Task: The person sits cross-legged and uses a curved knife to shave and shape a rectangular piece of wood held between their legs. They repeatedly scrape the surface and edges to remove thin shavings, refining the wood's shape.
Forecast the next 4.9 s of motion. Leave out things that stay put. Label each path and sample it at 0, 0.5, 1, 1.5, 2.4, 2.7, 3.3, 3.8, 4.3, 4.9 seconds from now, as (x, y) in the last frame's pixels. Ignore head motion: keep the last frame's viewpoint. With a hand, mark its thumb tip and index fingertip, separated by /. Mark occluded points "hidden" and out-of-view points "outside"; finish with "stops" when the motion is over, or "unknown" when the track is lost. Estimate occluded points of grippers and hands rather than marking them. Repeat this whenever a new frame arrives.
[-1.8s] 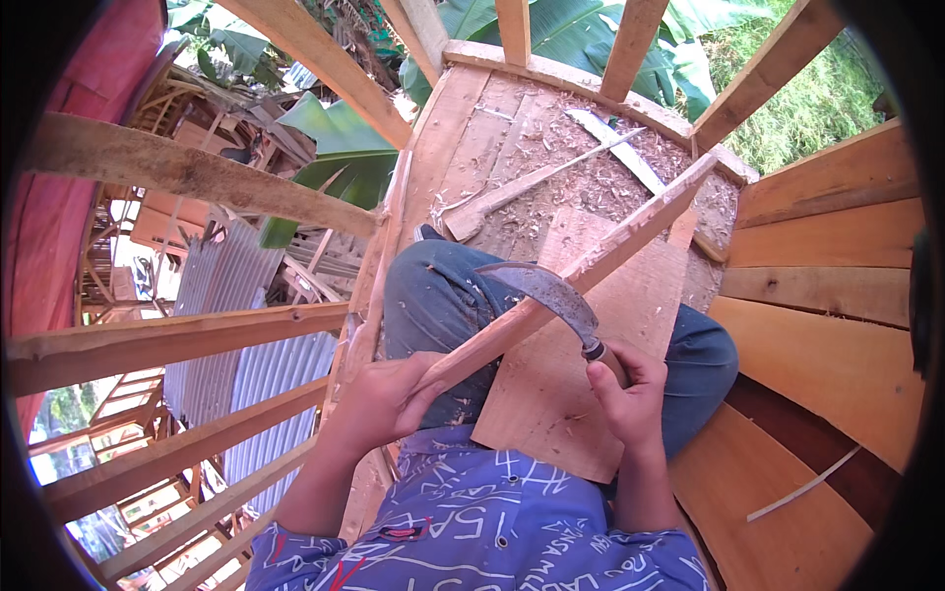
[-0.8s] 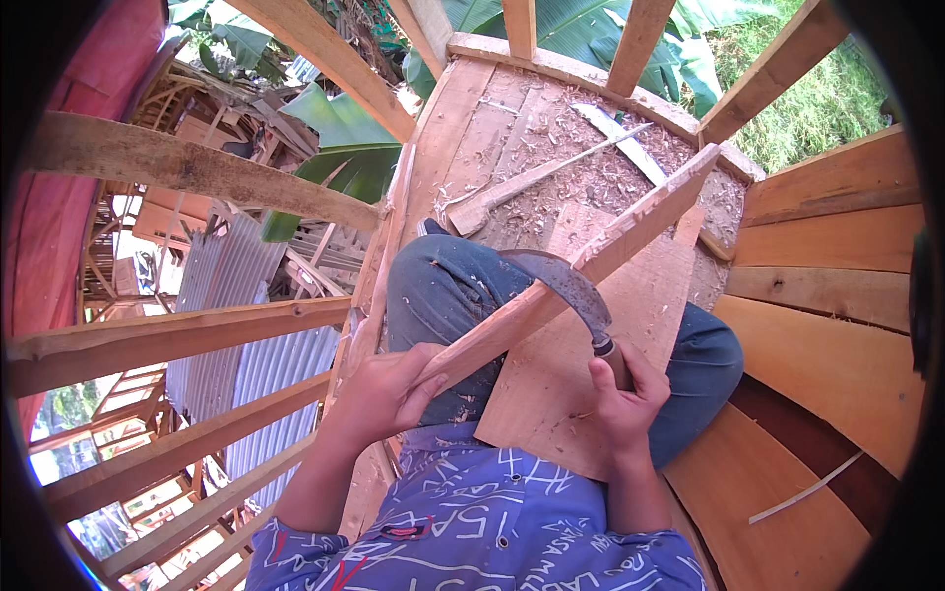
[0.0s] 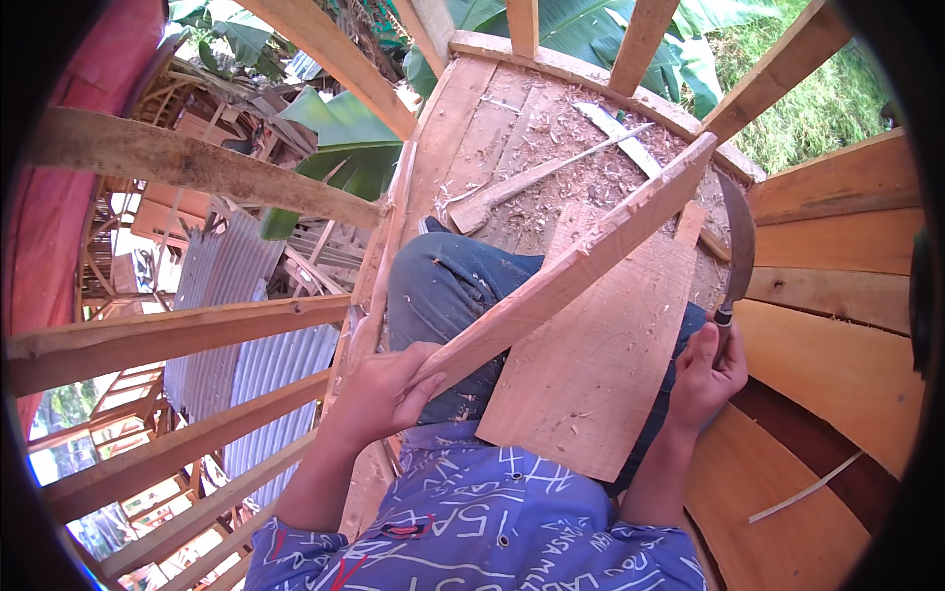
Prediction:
curved knife with wooden handle: (741, 257) (753, 260) (593, 279) (593, 286) (618, 268) (619, 269) (599, 266) (546, 312) (591, 271) (723, 244)
right hand: (685, 329)/(692, 316) (717, 329)/(703, 329) (588, 343)/(605, 319) (602, 336)/(615, 325) (616, 320)/(637, 311) (615, 319)/(637, 310) (604, 340)/(595, 325) (591, 355)/(577, 350) (603, 347)/(585, 348) (683, 324)/(668, 311)

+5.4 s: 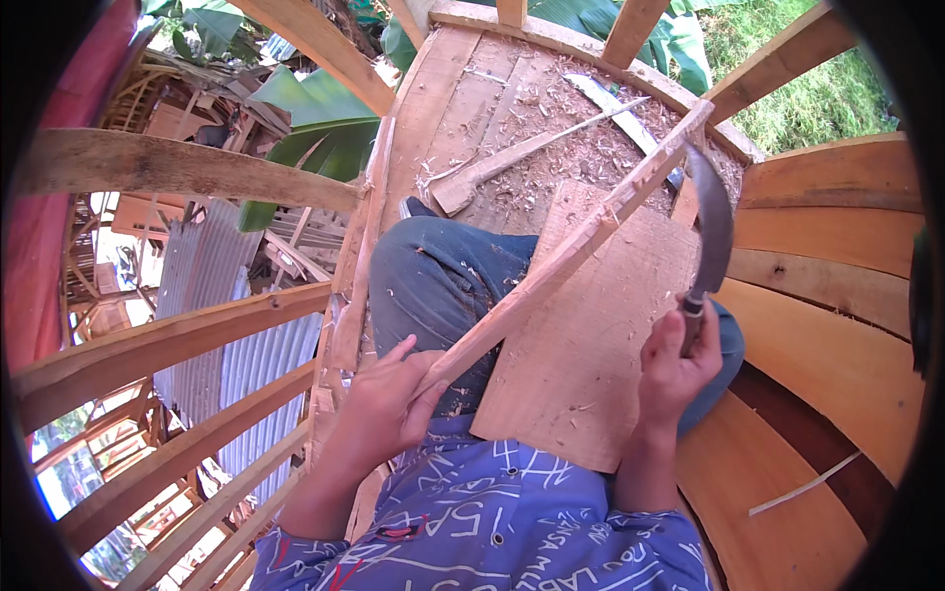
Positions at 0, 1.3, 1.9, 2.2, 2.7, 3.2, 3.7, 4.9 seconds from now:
curved knife with wooden handle: (715, 242) (601, 270) (616, 295) (640, 290) (667, 276) (655, 286) (621, 286) (591, 312)
long narrow wooden plank: (570, 256) (563, 255) (587, 259) (586, 260) (586, 270) (589, 263) (579, 248) (578, 249)
left hand: (441, 385)/(440, 362) (444, 384)/(444, 362) (464, 401)/(472, 365) (466, 409)/(473, 361) (471, 410)/(477, 363) (468, 410)/(475, 364) (458, 402)/(463, 360) (457, 400)/(465, 362)
right hand: (681, 310)/(675, 293) (597, 356)/(600, 329) (626, 331)/(661, 342) (646, 318)/(685, 331) (666, 301)/(702, 315) (658, 340)/(673, 344) (626, 357)/(633, 334) (632, 366)/(611, 371)

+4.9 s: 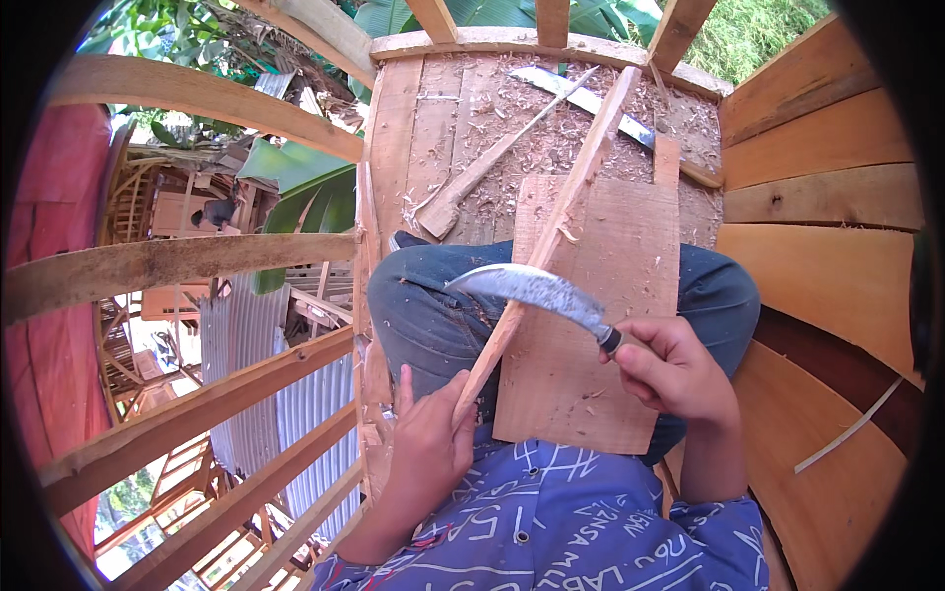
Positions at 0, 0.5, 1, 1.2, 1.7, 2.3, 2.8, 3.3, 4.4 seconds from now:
curved knife with wooden handle: (565, 300) (588, 261) (589, 288) (597, 260) (635, 239) (700, 202) (595, 248) (581, 240) (582, 244)
right hand: (619, 344)/(601, 353) (622, 327)/(611, 329) (623, 352)/(613, 353) (630, 322)/(620, 331) (660, 317)/(649, 322) (684, 294)/(675, 300) (618, 315)/(622, 300) (608, 304)/(606, 330) (583, 318)/(588, 334)

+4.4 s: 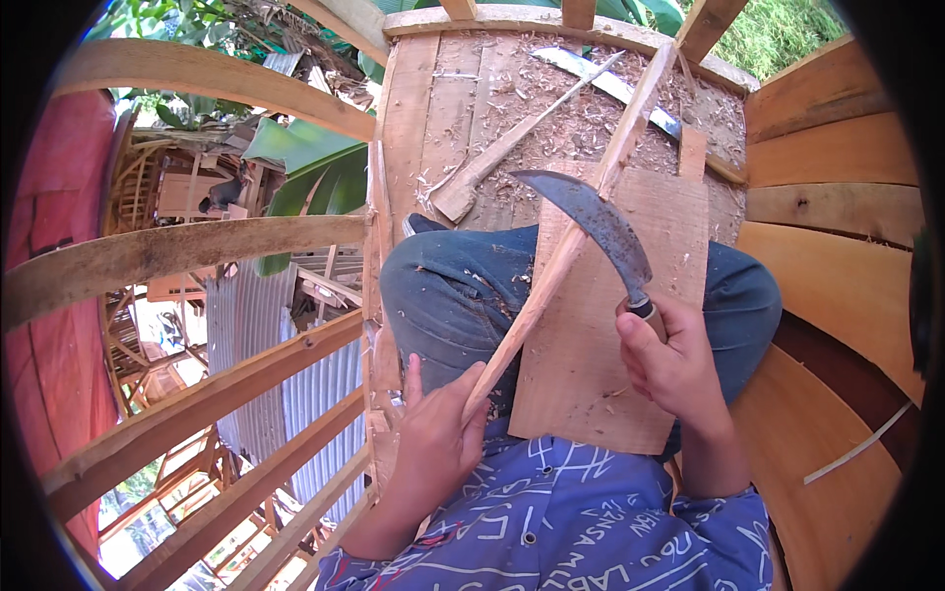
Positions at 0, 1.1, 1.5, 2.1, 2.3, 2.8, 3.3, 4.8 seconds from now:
curved knife with wooden handle: (617, 239) (783, 186) (616, 236) (630, 244) (796, 176) (616, 231) (808, 179) (611, 228)
right hand: (615, 318)/(618, 335) (752, 259)/(738, 294) (649, 304)/(641, 339) (658, 306)/(647, 343) (762, 224)/(743, 249) (637, 306)/(635, 335) (768, 224)/(752, 265) (633, 295)/(631, 322)

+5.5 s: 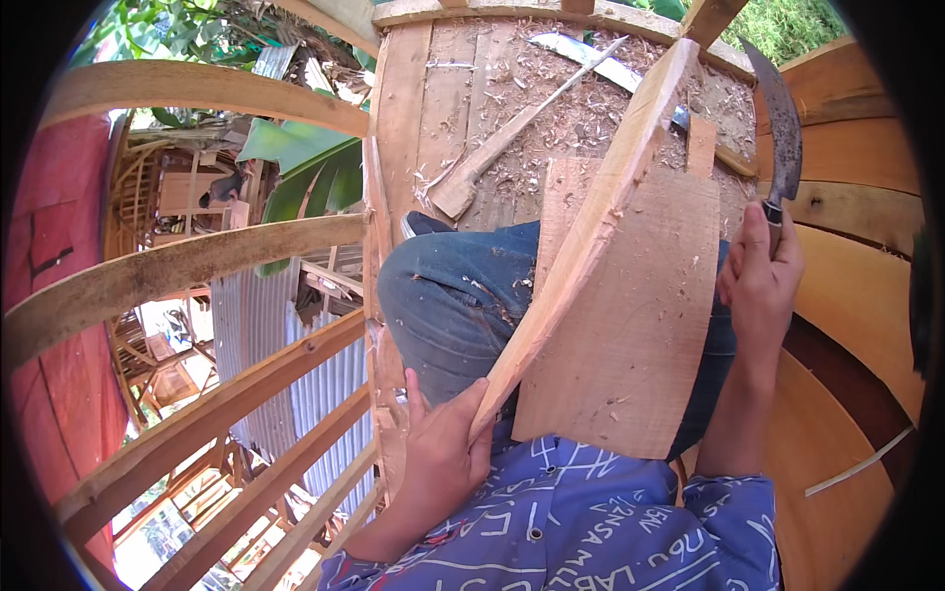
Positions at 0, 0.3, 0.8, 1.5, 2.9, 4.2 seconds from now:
curved knife with wooden handle: (786, 151) (621, 262) (624, 246) (613, 238) (616, 236) (586, 207)
long narrow wooden plank: (594, 225) (575, 223) (577, 222) (568, 217) hidden (547, 220)
right hand: (731, 231)/(719, 241) (661, 325)/(656, 355) (656, 311)/(652, 349) (636, 305)/(634, 332) (642, 302)/(657, 341) (617, 277)/(608, 305)

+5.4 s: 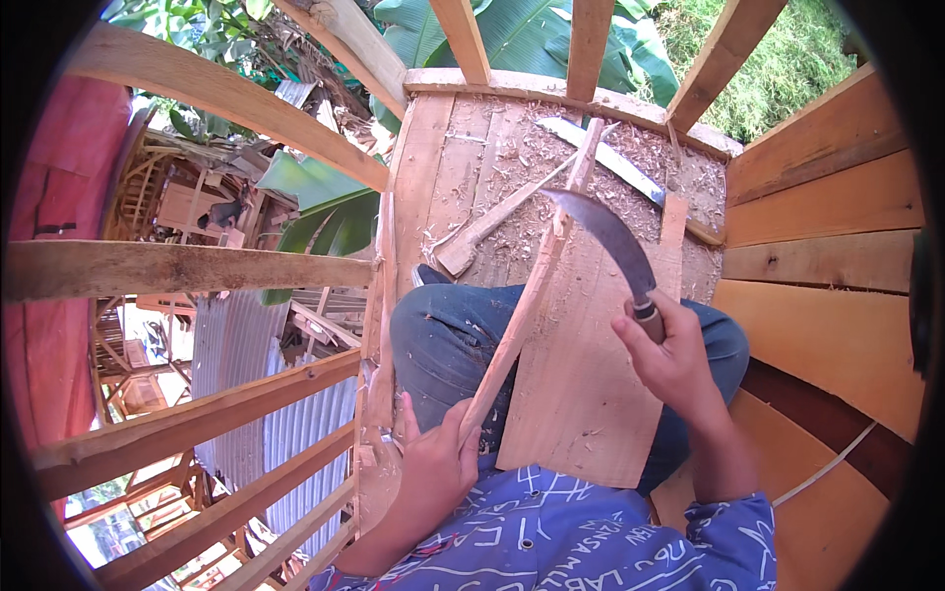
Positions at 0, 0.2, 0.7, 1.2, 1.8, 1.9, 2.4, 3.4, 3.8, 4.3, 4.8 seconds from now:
curved knife with wooden handle: (626, 251) (597, 287) (704, 240) (702, 242) (618, 290) (612, 298) (602, 349) (649, 293) (627, 303) (576, 354) (618, 299)
long narrow wooden plank: (539, 276) (542, 279) (551, 280) (557, 274) (555, 281) (552, 282) (569, 295) (564, 316) (565, 310) stops
left hand: (477, 434)/(472, 403) (477, 435)/(472, 402) (484, 438)/(478, 404) (485, 437)/(479, 406) (488, 436)/(481, 409) (491, 438)/(483, 409) (513, 451)/(497, 413) (520, 456)/(508, 414) (515, 454)/(502, 413) stops
right hand: (614, 320)/(627, 325) (590, 361)/(598, 366) (660, 299)/(659, 309) (675, 305)/(666, 313) (626, 339)/(624, 341) (619, 345)/(623, 349) (601, 372)/(626, 381) (643, 318)/(675, 327) (646, 367)/(635, 354) (607, 396)/(598, 396) (634, 360)/(632, 357)

